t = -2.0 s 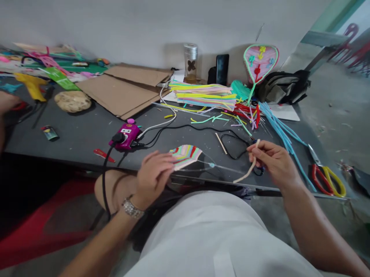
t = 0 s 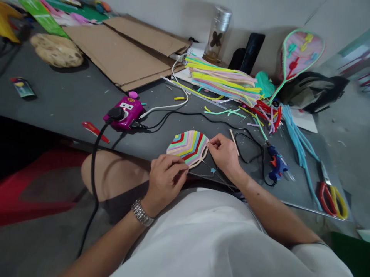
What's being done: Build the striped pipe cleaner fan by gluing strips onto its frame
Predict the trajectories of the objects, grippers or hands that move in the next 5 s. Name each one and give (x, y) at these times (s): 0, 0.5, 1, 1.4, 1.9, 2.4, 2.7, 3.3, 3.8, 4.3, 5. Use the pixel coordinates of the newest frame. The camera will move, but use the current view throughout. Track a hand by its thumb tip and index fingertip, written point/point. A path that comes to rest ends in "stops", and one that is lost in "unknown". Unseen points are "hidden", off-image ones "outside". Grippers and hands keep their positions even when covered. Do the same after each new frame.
pale peach pipe cleaner strip: (202, 158) (202, 159) (200, 159) (201, 160) (198, 160) (208, 160) (223, 160) (226, 162) (226, 162) (217, 173) (203, 182)
left hand: (185, 168)/(188, 169) (186, 167)/(188, 169) (185, 167)/(188, 168) (180, 172)/(182, 170) (175, 158)/(177, 160) (187, 159)/(186, 162) (199, 163)/(197, 165) (205, 168)/(200, 168) (212, 175)/(206, 174) (199, 163)/(197, 161) (206, 171)/(197, 170)
right hand: (208, 144)/(210, 146) (210, 151)/(209, 153) (205, 159)/(202, 162) (205, 160)/(202, 163) (203, 160)/(202, 164) (215, 161)/(207, 159) (230, 155)/(234, 152) (230, 160)/(231, 165) (230, 160)/(230, 165) (217, 173)/(223, 178) (207, 192)/(211, 193)

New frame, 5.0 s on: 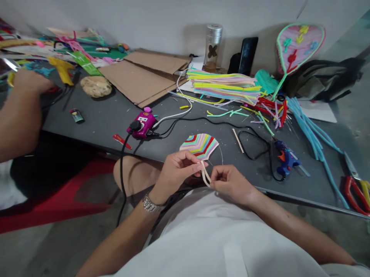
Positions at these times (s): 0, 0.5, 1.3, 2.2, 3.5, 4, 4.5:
pale peach pipe cleaner strip: (206, 176) (207, 176) (206, 169) (206, 165) (202, 163) stops
left hand: (206, 166)/(200, 166) (205, 167)/(204, 162) (201, 159)/(200, 156) (202, 156)/(200, 155) (193, 153)/(191, 152) stops
right hand: (211, 186)/(215, 187) (217, 185)/(216, 186) (211, 177)/(213, 179) (204, 168)/(207, 169) (209, 170)/(211, 177) (206, 169)/(210, 174) (206, 168)/(210, 175)

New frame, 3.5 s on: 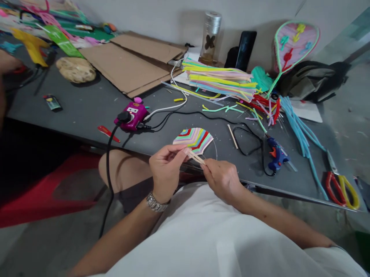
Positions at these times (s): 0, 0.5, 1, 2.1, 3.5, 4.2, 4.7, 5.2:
pale peach pipe cleaner strip: (197, 158) (195, 157) (194, 157) (195, 160) (206, 154) (203, 150) stops
left hand: (188, 148)/(186, 147) (188, 148)/(186, 147) (188, 147)/(185, 146) (189, 149)/(188, 147) (200, 155)/(200, 153) (197, 153)/(200, 155) stops
right hand: (204, 165)/(206, 172) (201, 164)/(204, 169) (200, 163)/(204, 170) (200, 168)/(206, 177) (207, 142)/(207, 139) (210, 141)/(212, 141) (211, 143)/(211, 143) (216, 143)/(214, 144)

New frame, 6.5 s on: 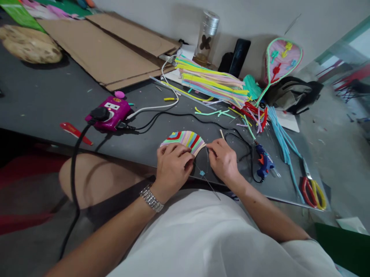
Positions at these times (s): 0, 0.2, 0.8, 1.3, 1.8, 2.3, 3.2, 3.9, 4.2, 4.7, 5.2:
pale peach pipe cleaner strip: (197, 152) (196, 153) (197, 153) (195, 153) (192, 159) stops
left hand: (192, 157)/(194, 160) (191, 157)/(194, 160) (192, 158)/(194, 160) (192, 159)/(193, 160) (187, 161)/(190, 161) (188, 158)/(187, 163) (188, 158)/(187, 162) (175, 169)/(181, 170) (174, 166)/(176, 167) (174, 171)/(179, 168) (185, 159)/(185, 161)
right hand: (213, 150)/(205, 148) (208, 150)/(205, 150) (208, 149)/(206, 145) (207, 155)/(201, 149) (196, 155)/(193, 160) (197, 155)/(192, 160) (196, 156)/(193, 159) (197, 157)/(194, 160) stops

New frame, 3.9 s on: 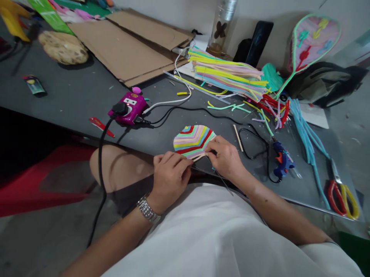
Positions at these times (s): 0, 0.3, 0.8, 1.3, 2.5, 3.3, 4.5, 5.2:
pale peach pipe cleaner strip: (202, 155) (201, 155) (201, 156) (202, 153) (203, 152) (205, 151) (208, 148) (210, 146)
left hand: (187, 163)/(192, 164) (186, 160)/(188, 161) (186, 164)/(191, 162) (196, 153)/(197, 155) (205, 170)/(206, 156) (205, 170)/(207, 155) (200, 169)/(207, 155) (201, 169)/(209, 157)
right hand: (209, 152)/(205, 155) (209, 152)/(207, 156) (210, 152)/(207, 156) (208, 151)/(207, 155) (209, 151)/(206, 156) (213, 150)/(208, 153) (219, 137)/(219, 142) (220, 134)/(220, 139)

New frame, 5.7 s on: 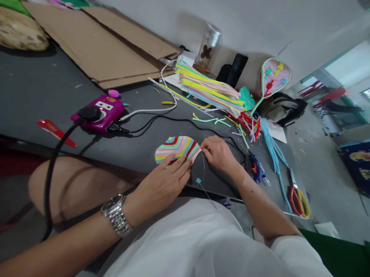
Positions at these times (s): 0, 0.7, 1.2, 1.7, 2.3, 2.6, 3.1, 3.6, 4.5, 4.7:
pale peach pipe cleaner strip: (194, 157) (189, 162) (188, 165) stops
left hand: (183, 181)/(194, 170) (184, 183)/(191, 168) (182, 182)/(188, 168) (166, 180)/(171, 167) (167, 174)/(170, 174) (167, 178)/(171, 179) (175, 167)/(172, 170) (163, 177)/(170, 177) (166, 171)/(167, 166) (164, 171)/(166, 166)
right hand: (204, 148)/(202, 151) (192, 161)/(190, 166) stops

